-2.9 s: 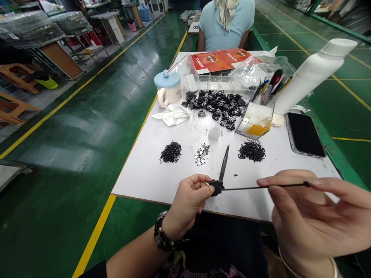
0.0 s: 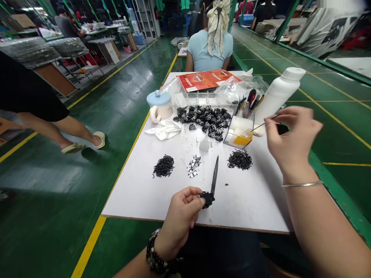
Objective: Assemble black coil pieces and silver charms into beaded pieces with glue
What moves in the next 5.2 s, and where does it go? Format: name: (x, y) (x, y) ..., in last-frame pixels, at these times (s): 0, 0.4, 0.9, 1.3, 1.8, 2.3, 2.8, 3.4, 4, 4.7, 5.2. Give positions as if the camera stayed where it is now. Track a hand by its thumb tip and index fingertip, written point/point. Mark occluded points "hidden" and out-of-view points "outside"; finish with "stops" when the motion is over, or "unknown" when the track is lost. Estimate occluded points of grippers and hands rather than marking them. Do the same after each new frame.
black and silver ornament piece: (207, 199) (209, 201) (209, 208) (208, 207) (207, 207) (210, 219) (214, 225) (210, 214) (214, 210) (214, 212) hidden
left hand: (205, 199)/(202, 194) (206, 200)/(203, 195) (207, 204)/(205, 199) (206, 203)/(205, 198) (206, 203)/(205, 197) (204, 218)/(210, 208) (204, 218)/(218, 212) (210, 209)/(208, 203) (210, 209)/(215, 212) (212, 209)/(220, 215) (209, 209)/(208, 197)

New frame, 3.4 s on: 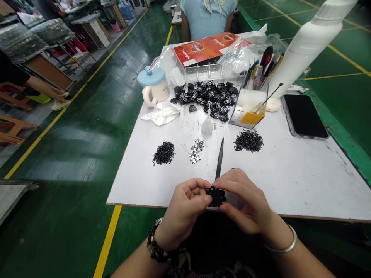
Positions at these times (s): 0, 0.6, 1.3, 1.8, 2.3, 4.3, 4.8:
black and silver ornament piece: (216, 196) (219, 192) (220, 194) hidden hidden outside outside
left hand: (214, 197)/(212, 190) (214, 196)/(220, 199) (217, 195)/(225, 202) (213, 196)/(212, 183) (193, 125)/(194, 123) unknown
right hand: (222, 206)/(215, 187) (225, 200)/(220, 190) (226, 195)/(223, 193) unknown

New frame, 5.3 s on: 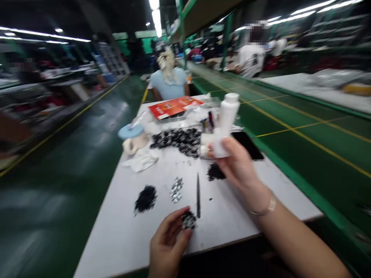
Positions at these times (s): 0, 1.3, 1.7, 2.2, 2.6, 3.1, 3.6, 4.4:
small translucent glue bottle: (220, 144) (232, 207) (231, 207) (231, 208) (232, 208) (236, 206) (234, 208) (239, 205)
right hand: (220, 143)/(220, 147) (237, 210)/(234, 208) (236, 211)/(236, 213) (236, 211)/(237, 213) (236, 211)/(237, 214) (241, 209)/(242, 211) (237, 210)/(238, 213) (244, 205)/(241, 208)

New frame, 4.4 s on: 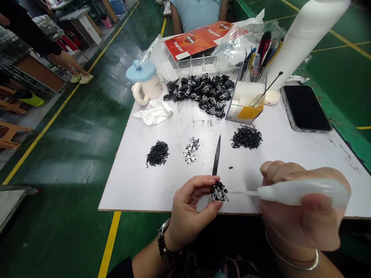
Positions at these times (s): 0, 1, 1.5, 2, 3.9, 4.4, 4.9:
black and silver ornament piece: (219, 192) hidden hidden (208, 195) hidden hidden (225, 225)
small translucent glue bottle: (303, 192) hidden hidden (192, 118) stops

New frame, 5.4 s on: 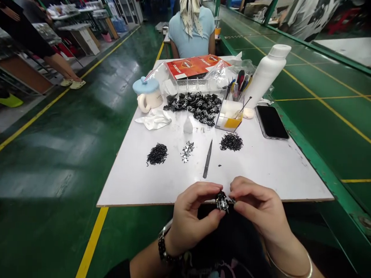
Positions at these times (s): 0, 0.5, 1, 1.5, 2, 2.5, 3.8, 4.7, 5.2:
black and silver ornament piece: (222, 202) (224, 205) (227, 208) (226, 206) (227, 208) (227, 209) (227, 211) (229, 209) (228, 204)
left hand: (221, 213)/(222, 194) (222, 215)/(225, 195) (225, 216)/(228, 196) (224, 215)/(226, 195) (225, 217)/(226, 197) (226, 219)/(225, 199) (226, 221)/(226, 203) (230, 220)/(228, 198) (228, 215)/(226, 194)
right hand: (232, 203)/(231, 199) (230, 207)/(229, 203) (232, 210)/(230, 207) (233, 205)/(231, 204) (238, 206)/(235, 206) (238, 208)/(234, 208) (238, 215)/(232, 214) (237, 209)/(238, 218) (236, 204)/(238, 212)

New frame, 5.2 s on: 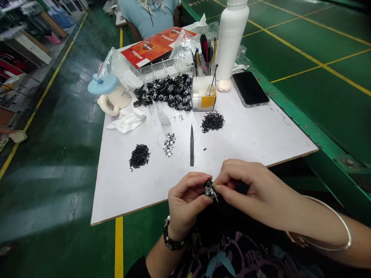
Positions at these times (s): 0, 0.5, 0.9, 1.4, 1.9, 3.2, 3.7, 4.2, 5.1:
black and silver ornament piece: (210, 190) (208, 188) (208, 190) (208, 191) (207, 189) (204, 188) (204, 181) (202, 179) (198, 179)
left hand: (212, 201)/(207, 181) (211, 197)/(204, 179) (211, 198)/(202, 182) (212, 200)/(202, 185) (211, 196)/(200, 184) (203, 196)/(196, 186) (202, 190)/(196, 183) (203, 187)/(194, 180) (198, 182)/(191, 178)
right hand: (218, 187)/(221, 195) (210, 187)/(210, 188) (211, 191)/(212, 189) (212, 190)/(213, 191) (209, 186)/(210, 187) (222, 202)/(205, 198) (215, 200)/(205, 191) (215, 198)/(205, 188) (243, 171)/(247, 166)

